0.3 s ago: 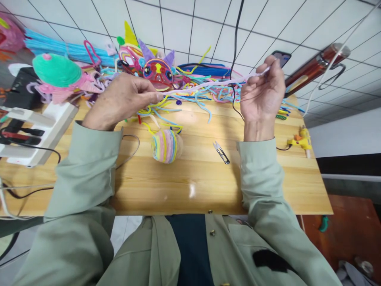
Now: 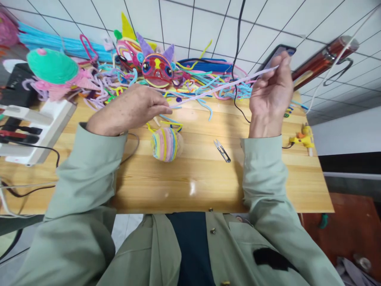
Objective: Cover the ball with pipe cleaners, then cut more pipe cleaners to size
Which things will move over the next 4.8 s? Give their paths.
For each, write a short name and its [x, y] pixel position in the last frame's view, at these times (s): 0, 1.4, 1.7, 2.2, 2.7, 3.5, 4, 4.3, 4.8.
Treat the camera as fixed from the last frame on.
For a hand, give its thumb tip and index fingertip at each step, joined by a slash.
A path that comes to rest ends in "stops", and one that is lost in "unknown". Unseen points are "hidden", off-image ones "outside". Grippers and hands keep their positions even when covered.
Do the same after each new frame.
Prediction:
pale pink pipe cleaner: [223, 87] [250, 109] [235, 112] [222, 150] [230, 158] [208, 167] [209, 161] stops
left hand: [172, 111]/[167, 118] [201, 152]/[183, 155] [224, 161]/[223, 129] [231, 152]/[230, 165] [245, 180]/[240, 189] [229, 140]/[222, 150] [229, 138]/[222, 145] [232, 140]/[223, 150] [232, 138]/[227, 151]
right hand: [285, 58]/[288, 55] [325, 41]/[324, 48] [288, 38]/[280, 52] [260, 52]/[262, 49] [246, 61]/[244, 68] [221, 112]/[219, 122] [228, 102]/[214, 114] [221, 108]/[211, 114] [231, 116]/[222, 116]

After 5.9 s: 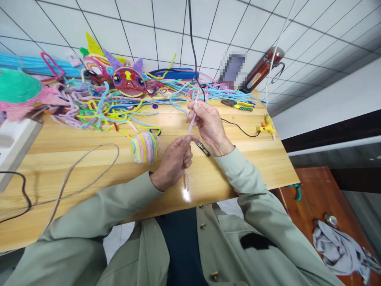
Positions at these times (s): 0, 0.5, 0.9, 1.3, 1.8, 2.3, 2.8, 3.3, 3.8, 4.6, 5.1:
pale pink pipe cleaner: [189, 138] [196, 138] [203, 130] [206, 126] [212, 118] [255, 96] hidden hidden hidden hidden hidden
yellow pipe cleaner: [139, 123] [139, 123] [139, 123] [139, 123] [139, 123] [139, 123] [139, 123] [139, 123] [139, 123] [212, 144] [192, 148]
left hand: [197, 135]/[197, 143] [202, 144]/[203, 150] [200, 147]/[202, 155] [203, 152]/[205, 160] [199, 149]/[199, 158] [199, 152]/[202, 156] [204, 161]/[205, 171] [211, 170]/[207, 178] [212, 179]/[207, 190] [209, 154]/[217, 164] [197, 151]/[198, 157]
right hand: [190, 98]/[189, 107] [200, 92]/[196, 102] [211, 87]/[205, 95] [216, 86]/[207, 95] [222, 84]/[213, 92] [260, 82]/[259, 88] [256, 85]/[258, 90] [226, 82]/[227, 79] [150, 119]/[155, 125] [210, 100]/[208, 111] [192, 113]/[192, 122]

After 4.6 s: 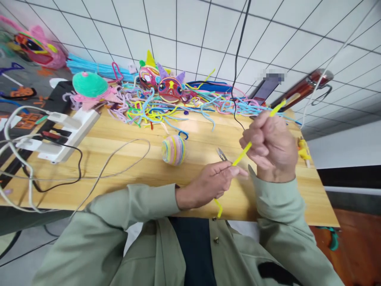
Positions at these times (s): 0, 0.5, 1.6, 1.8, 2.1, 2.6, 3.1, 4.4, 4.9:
yellow pipe cleaner: [239, 157] [213, 158] [207, 162] [217, 161] [222, 156] [231, 144] [222, 140] [220, 133] [219, 142]
left hand: [242, 167]/[246, 179] [224, 162]/[221, 168] [217, 149]/[219, 157] [225, 162]/[223, 171] [228, 169]/[226, 178] [226, 166]/[224, 174] [222, 159]/[218, 164] [229, 163]/[226, 177] [234, 173]/[228, 185]
right hand: [260, 118]/[250, 127] [224, 124]/[221, 132] [222, 123]/[220, 139] [230, 117]/[229, 134] [237, 111]/[235, 129] [263, 101]/[255, 120] [253, 105]/[233, 120] [223, 126]/[220, 141] [221, 126]/[223, 138]

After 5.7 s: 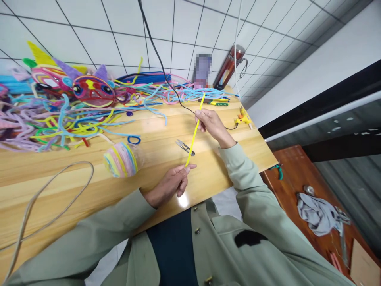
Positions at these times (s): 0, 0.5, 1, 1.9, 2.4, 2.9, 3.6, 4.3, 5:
yellow pipe cleaner: [196, 130] [213, 99] hidden hidden hidden hidden hidden hidden hidden
light blue pipe cleaner: [145, 102] [145, 102] [145, 102] [145, 102] [149, 106] [145, 105] [142, 111] [179, 160] [173, 156]
second light blue pipe cleaner: [61, 118] [61, 118] [61, 118] [59, 114] [15, 91] [60, 116] stops
left hand: [192, 166]/[195, 169] [196, 171]/[198, 179] [197, 179]/[203, 182] [68, 123]/[54, 115] [17, 92]/[17, 98] [48, 91]/[39, 89] [122, 128]/[116, 110] [188, 151]/[192, 160] [179, 147]/[184, 152]
right hand: [194, 108]/[196, 121] [213, 82]/[221, 95] unknown

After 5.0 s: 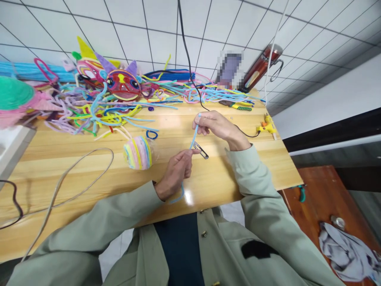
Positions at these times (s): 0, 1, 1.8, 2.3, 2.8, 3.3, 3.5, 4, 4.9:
light blue pipe cleaner: [188, 157] [189, 154] [187, 143] [191, 139] [190, 131] [198, 125] [196, 123] [197, 123] [208, 118]
left hand: [196, 149]/[199, 154] [197, 146]/[198, 153] [193, 141]/[195, 156] [197, 147]/[198, 156] [189, 142]/[194, 152] [198, 151]/[202, 157] [203, 156]/[205, 161] [203, 159]/[205, 154] [201, 161]/[194, 144]
right hand: [193, 120]/[195, 130] [191, 124]/[189, 132] [183, 125]/[185, 131] [184, 122]/[190, 129] [180, 131]/[187, 138] [186, 120]/[193, 129] [185, 122]/[193, 131] [185, 119]/[193, 128] [198, 109]/[204, 119]

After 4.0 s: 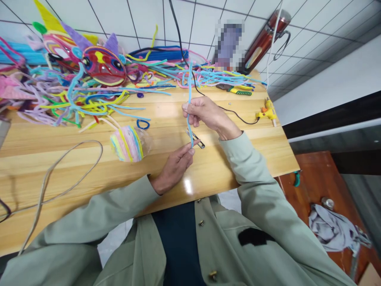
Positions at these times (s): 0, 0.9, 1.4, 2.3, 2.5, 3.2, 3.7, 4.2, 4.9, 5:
light blue pipe cleaner: [189, 109] [201, 103] [199, 102] [189, 115] [189, 113] [187, 115] [186, 113] [193, 109] [195, 108] [200, 100]
left hand: [198, 149]/[201, 144] [196, 151]/[189, 134] [196, 148]/[201, 145] [194, 139]/[192, 138] [192, 139]/[189, 135] [190, 135]/[189, 135] [187, 133]/[187, 132] [181, 130]/[192, 136] [196, 145]/[195, 142] [197, 148]/[196, 143]
right hand: [178, 105]/[186, 115] [191, 93]/[198, 104] [190, 93]/[195, 105] [178, 100]/[187, 113] [178, 101]/[187, 113] [175, 106]/[184, 116] [172, 105]/[182, 117] [184, 95]/[191, 107] [187, 95]/[193, 105] [190, 94]/[195, 103]

